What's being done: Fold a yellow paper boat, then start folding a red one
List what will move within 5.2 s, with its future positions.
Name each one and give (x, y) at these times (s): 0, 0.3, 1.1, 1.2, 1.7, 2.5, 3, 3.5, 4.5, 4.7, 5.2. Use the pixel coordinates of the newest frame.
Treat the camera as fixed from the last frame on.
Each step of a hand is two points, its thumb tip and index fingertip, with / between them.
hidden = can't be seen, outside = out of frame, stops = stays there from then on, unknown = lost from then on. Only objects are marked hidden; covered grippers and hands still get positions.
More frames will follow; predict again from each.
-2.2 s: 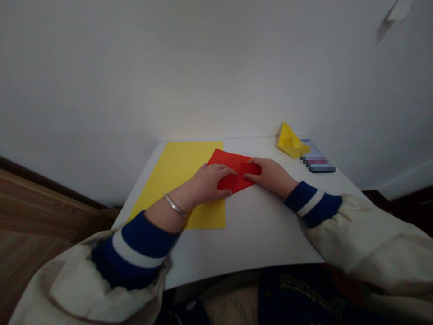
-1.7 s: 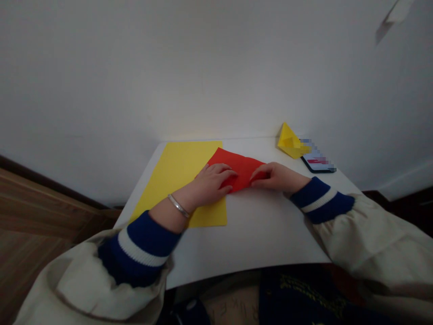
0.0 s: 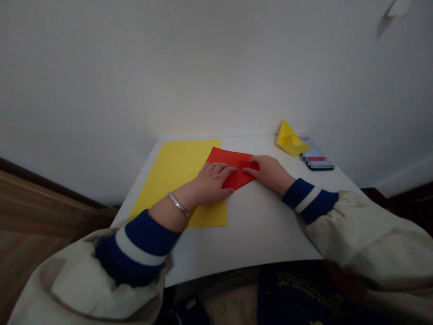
left hand: (232, 189)/(234, 170) (233, 189)/(235, 169) (233, 180)/(238, 173) (234, 178)/(237, 173) (239, 178)/(235, 172) (238, 188)/(235, 171) (231, 178)/(234, 168) (236, 183)/(235, 166) (236, 187)/(237, 167) (233, 189)/(238, 167) (237, 184)/(237, 167)

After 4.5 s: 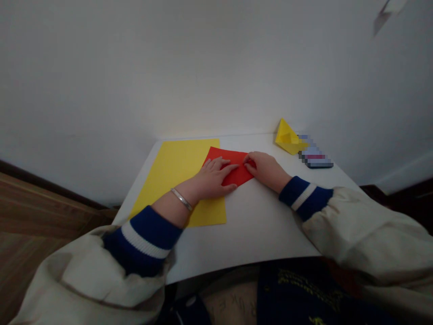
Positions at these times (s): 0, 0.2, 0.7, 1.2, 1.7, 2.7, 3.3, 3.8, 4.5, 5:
red sheet of paper: (229, 167) (229, 167) (229, 167) (229, 166) (229, 164) (227, 165) (227, 165) (227, 164) (221, 165) (217, 163)
left hand: (235, 186)/(236, 166) (233, 187)/(237, 166) (236, 183)/(237, 166) (237, 184)/(238, 166) (236, 180)/(234, 163) (233, 180)/(233, 163) (232, 182)/(232, 163) (232, 180)/(233, 163) (229, 184)/(227, 173) (222, 180)/(224, 171)
right hand: (247, 164)/(246, 165) (247, 165)/(246, 164) (247, 164)/(245, 164) (248, 165)/(245, 164) (239, 182)/(237, 183) (251, 169)/(255, 172) (258, 165)/(260, 171) (244, 173)/(249, 177) (253, 163)/(258, 163) (251, 163)/(247, 162)

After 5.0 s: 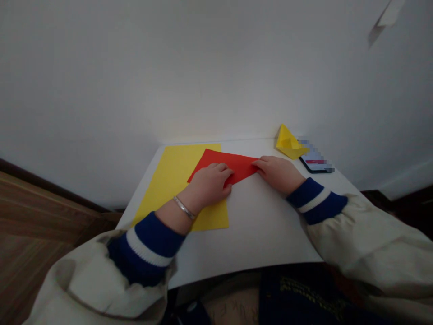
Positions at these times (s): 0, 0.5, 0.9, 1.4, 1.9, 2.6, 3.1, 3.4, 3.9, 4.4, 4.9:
red sheet of paper: (225, 168) (216, 159) (221, 137) (230, 164) (236, 176) (235, 174) (237, 178) (237, 179) (240, 179) stops
left hand: (231, 184)/(232, 175) (228, 172)/(231, 170) (212, 146)/(222, 144) (216, 155)/(209, 143) (223, 176)/(226, 163) (228, 183)/(229, 168) (233, 192)/(236, 171) (237, 203)/(238, 175) (240, 203)/(240, 173) (240, 196)/(239, 173) (247, 200)/(239, 171)
right hand: (258, 168)/(253, 167) (254, 168)/(250, 161) (251, 169)/(252, 150) (250, 178)/(245, 172) (254, 178)/(251, 161) (260, 174)/(250, 172) (257, 191)/(252, 191) (253, 185)/(253, 184) (249, 176)/(252, 176) stops

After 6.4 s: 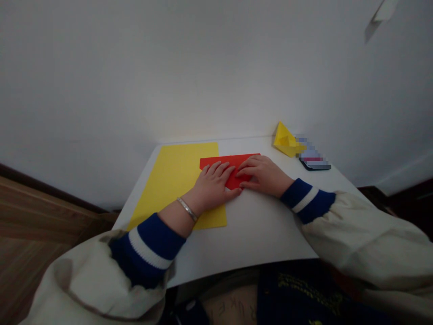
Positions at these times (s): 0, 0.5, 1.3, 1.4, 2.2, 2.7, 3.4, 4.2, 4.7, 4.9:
right hand: (240, 184)/(237, 178) (239, 184)/(236, 177) (242, 189)/(241, 191) (241, 189)/(242, 190) (244, 176)/(251, 179) (250, 170)/(257, 173) (250, 169)/(257, 170) (239, 183)/(247, 174) (244, 182)/(244, 182) (244, 179)/(243, 179)

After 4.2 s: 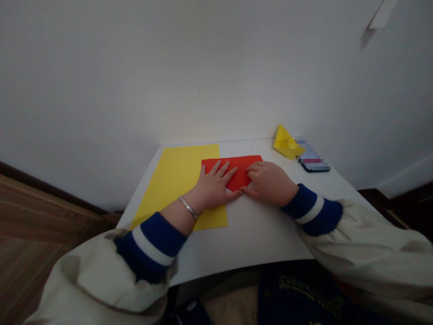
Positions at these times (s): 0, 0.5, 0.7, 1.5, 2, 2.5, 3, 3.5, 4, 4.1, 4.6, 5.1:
red sheet of paper: (235, 172) (234, 175) (235, 174) (235, 167) (236, 169) (234, 169) (234, 167) (234, 163) (236, 165) (237, 165) (237, 166) (240, 175)
left hand: (243, 192)/(236, 169) (241, 201)/(238, 174) (241, 199)/(238, 180) (240, 179)/(238, 181) (235, 175)/(232, 178) (221, 170)/(220, 173) (225, 170)/(226, 171) (225, 174)/(225, 177) (221, 178)/(221, 179) (219, 178)/(220, 179) (224, 182)/(225, 177) (217, 179)/(217, 183)
right hand: (243, 187)/(250, 179) (247, 187)/(247, 186) (247, 184)/(246, 183) (246, 178)/(245, 179) (252, 174)/(251, 174) (262, 170)/(263, 171) (254, 171)/(250, 170) (252, 171)/(249, 174) (255, 174)/(251, 175) (256, 173)/(253, 175) (251, 177)/(248, 178) (249, 181)/(245, 180)

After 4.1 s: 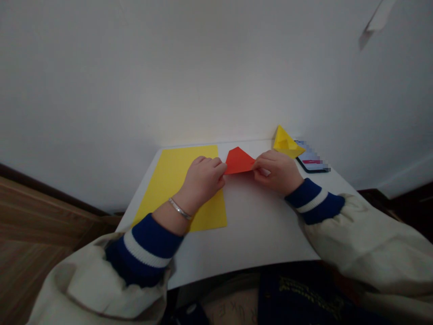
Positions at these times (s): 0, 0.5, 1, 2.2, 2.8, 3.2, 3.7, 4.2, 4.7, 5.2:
red sheet of paper: (237, 162) (238, 163) (241, 172) (236, 180) stops
left hand: (220, 175)/(221, 177) (225, 179)/(226, 174) (218, 177)/(218, 180) (238, 203)/(235, 171) (238, 194)/(237, 171) (238, 201)/(237, 172) (239, 193)/(240, 176) (238, 194)/(239, 181) (236, 193)/(233, 187) (219, 184)/(217, 189)
right hand: (257, 170)/(253, 172) (252, 173)/(249, 175) (250, 177)/(246, 177) (250, 192)/(247, 184) (247, 192)/(241, 183) (250, 190)/(238, 182) (247, 194)/(238, 182) (247, 193)/(241, 188) (251, 183)/(247, 184) (266, 182)/(265, 185)

